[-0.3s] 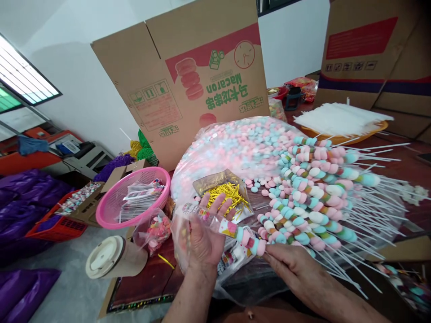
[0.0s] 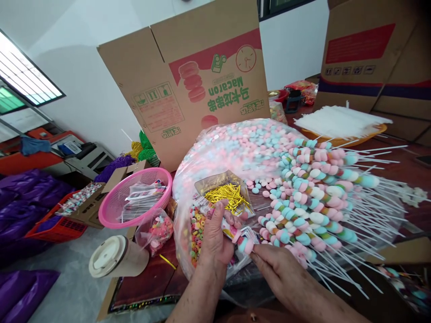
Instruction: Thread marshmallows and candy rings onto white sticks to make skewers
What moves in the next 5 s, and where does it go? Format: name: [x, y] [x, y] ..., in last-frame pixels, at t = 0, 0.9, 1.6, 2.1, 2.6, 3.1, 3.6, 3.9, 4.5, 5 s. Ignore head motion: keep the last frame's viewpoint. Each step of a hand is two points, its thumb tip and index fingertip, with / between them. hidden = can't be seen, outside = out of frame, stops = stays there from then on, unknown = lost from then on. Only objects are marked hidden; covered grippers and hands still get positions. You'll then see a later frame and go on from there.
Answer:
pastel marshmallow skewer: [233, 232] [228, 228] [221, 229] [220, 220] [210, 219] [206, 226] [213, 219] [219, 213] stops
clear printed plastic sleeve: [219, 222] [214, 217] [216, 225] [214, 214] [206, 216] [203, 223] [210, 215] [217, 210] stops
left hand: [222, 201]/[227, 203] [216, 213]/[231, 221] [208, 205]/[218, 212] [235, 219]/[243, 231] [237, 238]/[245, 235] [199, 205]/[203, 205] [220, 217]/[232, 226] [224, 235]/[222, 229] [221, 237]/[222, 227] [227, 239]/[229, 234]
right hand: [251, 252]/[255, 273] [250, 256]/[249, 272] [257, 258]/[247, 260] [244, 246]/[249, 265] [241, 247]/[246, 267] [239, 263]/[242, 282] [239, 252]/[249, 276] [243, 248]/[245, 266] [240, 257]/[242, 277] [240, 249]/[242, 265]

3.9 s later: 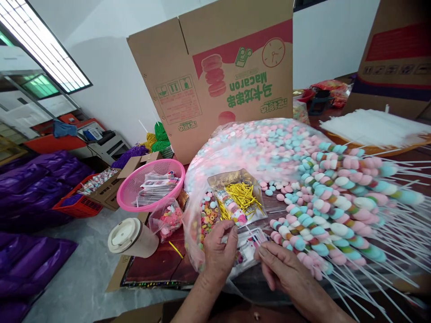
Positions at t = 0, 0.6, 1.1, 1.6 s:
left hand: [237, 231]/[235, 225] [233, 233]/[235, 224] [239, 236]/[242, 231] [240, 228]/[238, 224]
right hand: [257, 247]/[256, 265] [253, 255]/[253, 275] [254, 247]/[253, 264] [263, 255]/[257, 260]

